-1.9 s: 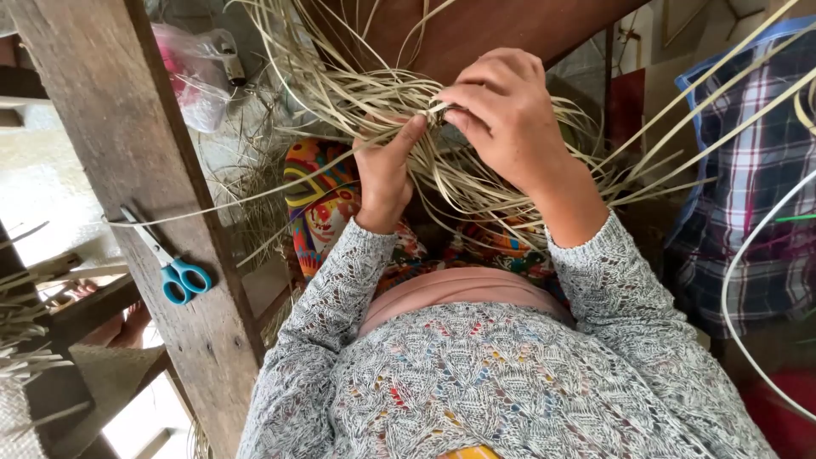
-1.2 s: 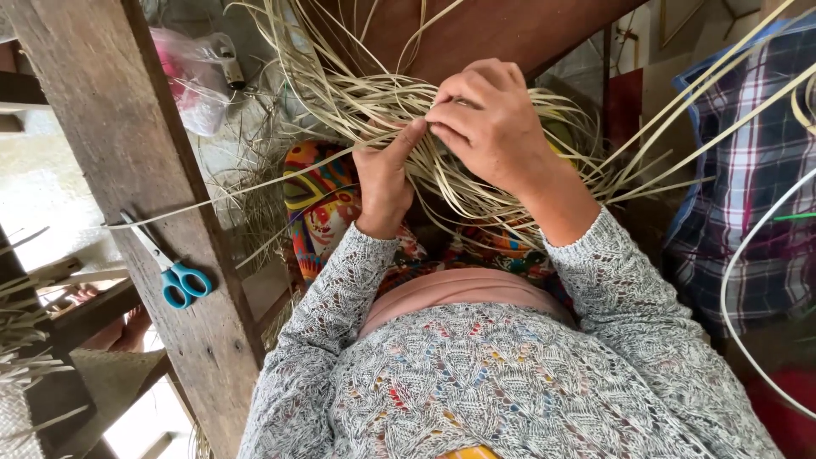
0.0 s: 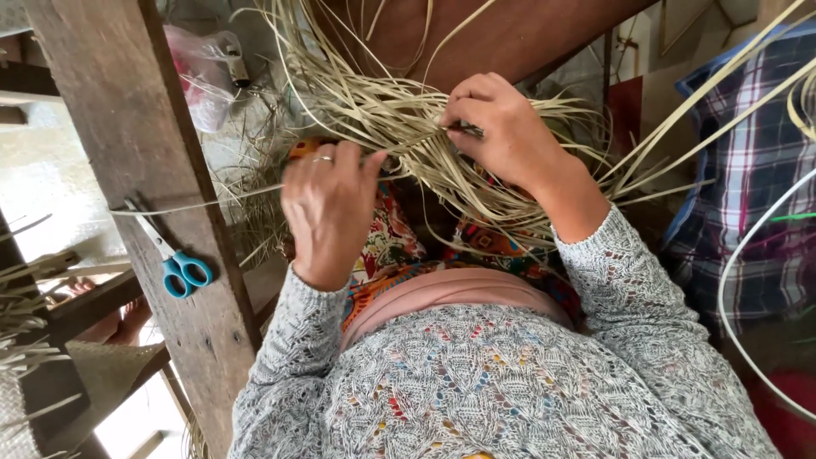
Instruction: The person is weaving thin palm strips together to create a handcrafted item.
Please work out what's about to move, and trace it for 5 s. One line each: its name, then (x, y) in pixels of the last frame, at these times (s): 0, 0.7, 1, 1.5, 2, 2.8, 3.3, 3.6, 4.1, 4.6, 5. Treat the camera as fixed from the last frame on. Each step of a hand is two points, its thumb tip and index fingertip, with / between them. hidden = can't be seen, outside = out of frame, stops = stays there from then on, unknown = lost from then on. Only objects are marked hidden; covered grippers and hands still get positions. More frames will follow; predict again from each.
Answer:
partly woven bunch of palm strips: (423, 131) (427, 131) (419, 123) (437, 150) (444, 168) (451, 181) (452, 178) (460, 176) (462, 176) (452, 173) (452, 172)
left hand: (383, 150)/(354, 171) (399, 150)/(402, 153) (409, 149)/(404, 165) (425, 176)/(422, 185) (436, 190)/(437, 197) (448, 203)/(450, 207) (430, 203)/(431, 211) (463, 209)/(462, 209) (442, 193)/(423, 202) (421, 181)/(432, 167) (419, 195)/(423, 175)
right hand: (448, 135)/(445, 124) (453, 121)/(450, 115) (443, 121)/(430, 106) (463, 171)/(433, 133) (472, 171)/(442, 144) (464, 204)/(441, 154) (470, 197)/(445, 156) (489, 171)/(463, 120) (504, 187)/(498, 181) (481, 180)/(483, 172) (486, 179)/(494, 177)

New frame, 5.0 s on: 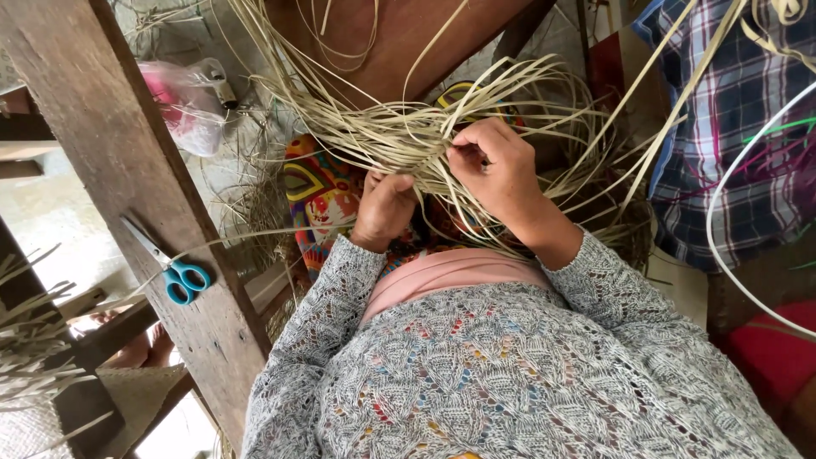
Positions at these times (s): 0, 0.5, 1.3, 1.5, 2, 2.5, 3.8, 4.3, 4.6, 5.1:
partly woven bunch of palm strips: (427, 150) (430, 152) (423, 150) (423, 151) (428, 147) (432, 148) (438, 149) (435, 148) (447, 144) (445, 135)
left hand: (405, 182)/(406, 162) (409, 180)/(409, 160) (381, 173)/(392, 155) (393, 171)/(403, 155) (405, 169)/(412, 148) (421, 177)/(425, 146) (434, 176)/(439, 148) (437, 171)/(446, 167) (448, 176)/(448, 167) (449, 178)/(456, 178)
right hand: (452, 147)/(458, 143) (461, 152)/(459, 145) (452, 155)/(448, 146) (453, 148)/(443, 141) (448, 139)/(447, 137) (452, 141)/(453, 146) (452, 146)/(449, 150) (462, 154)/(442, 110) (469, 158)/(458, 114) (427, 174)/(429, 169)

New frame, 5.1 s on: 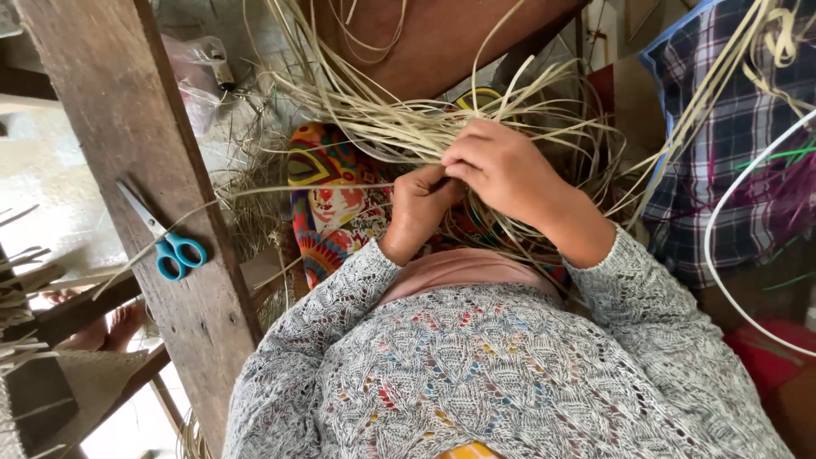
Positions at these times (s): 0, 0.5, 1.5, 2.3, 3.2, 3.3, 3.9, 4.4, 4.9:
partly woven bunch of palm strips: (462, 133) (466, 138) (460, 145) (466, 142) (443, 140) (449, 139) (458, 142) stops
left hand: (459, 176)/(465, 177) (467, 174)/(470, 168) (459, 168)/(461, 175) (459, 167)/(456, 165) (455, 177)/(452, 177) (458, 180)/(460, 174) (460, 166)/(451, 158) stops
right hand: (442, 168)/(446, 163) (472, 175)/(474, 175) (507, 190)/(505, 190) (484, 195)/(479, 191) (427, 175)/(428, 146) (423, 172)/(436, 155) (462, 207)/(482, 217) (472, 180)/(473, 171) (472, 214)/(464, 203)

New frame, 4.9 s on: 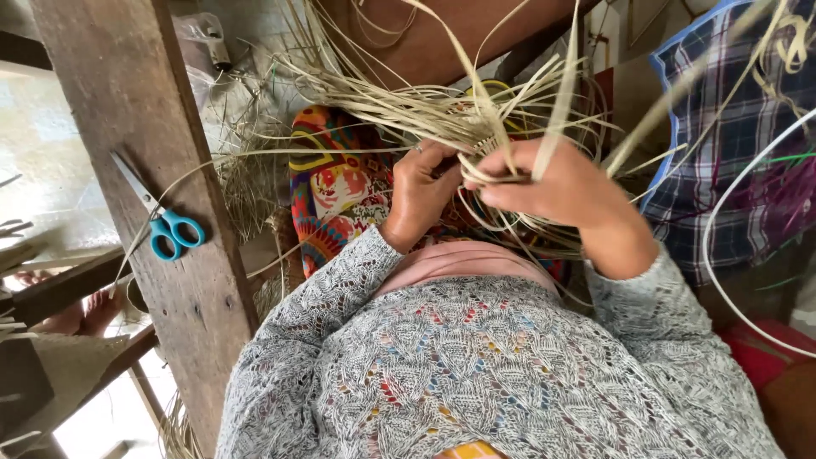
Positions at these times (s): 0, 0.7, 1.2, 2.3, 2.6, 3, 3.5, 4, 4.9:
left hand: (469, 157)/(465, 150) (469, 143)/(461, 141) (465, 152)/(459, 155) (466, 150)/(460, 138) (475, 156)/(474, 140) (468, 153)/(466, 140) (468, 140)/(459, 137) (462, 146)/(455, 154) (464, 146)/(451, 140)
right hand: (485, 201)/(476, 190) (476, 181)/(480, 180) (499, 152)/(509, 152) (483, 173)/(491, 179) (471, 172)/(481, 169) (469, 156)/(477, 141) (477, 189)/(482, 181) (489, 166)/(496, 152) (480, 182)/(483, 174)

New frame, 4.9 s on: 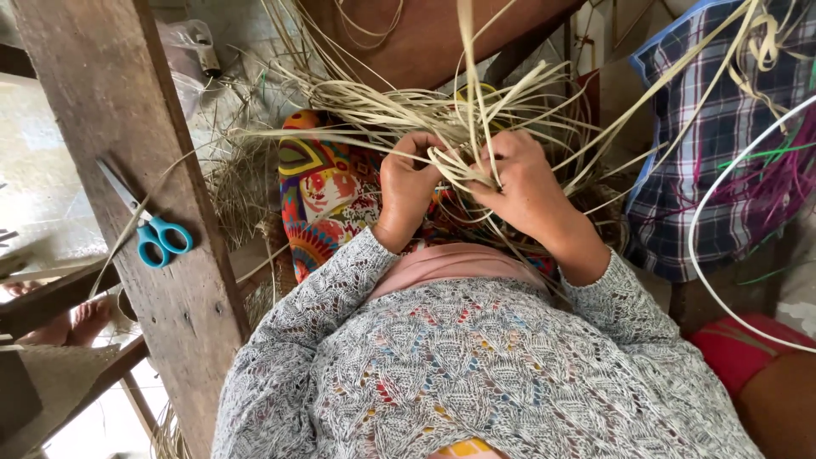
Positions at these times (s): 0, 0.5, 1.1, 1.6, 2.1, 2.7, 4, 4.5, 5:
left hand: (454, 149)/(441, 144) (465, 155)/(452, 158) (460, 151)/(448, 138) (458, 153)/(448, 145) (460, 161)/(453, 152) (465, 155)/(458, 143) (465, 152)/(461, 142) (457, 153)/(443, 145) (463, 148)/(447, 147)
right hand: (470, 184)/(473, 177) (456, 185)/(454, 173) (473, 169)/(485, 159) (476, 169)/(494, 147) (499, 163)/(495, 154) (490, 158)/(495, 152) (466, 162)/(473, 151) (483, 188)/(488, 171) (494, 160)/(498, 151)

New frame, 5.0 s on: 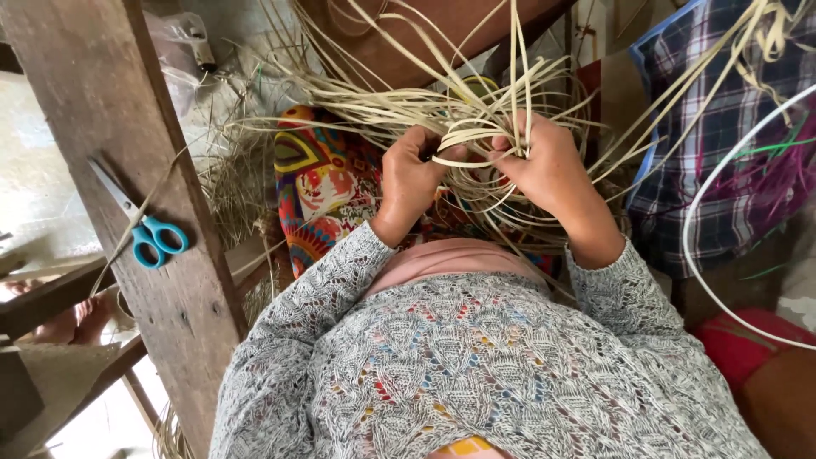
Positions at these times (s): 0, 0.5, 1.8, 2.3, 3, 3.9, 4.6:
left hand: (462, 144)/(445, 142) (456, 146)/(446, 141) (461, 144)/(451, 135) (460, 149)/(460, 138) (462, 151)/(463, 153) (465, 147)/(461, 134) (462, 154)/(453, 153)
right hand: (494, 156)/(497, 147) (492, 149)/(498, 145) (486, 151)/(489, 147) (463, 185)/(476, 179) (463, 146)/(476, 140) (471, 170)/(479, 158) (464, 198)/(475, 174)

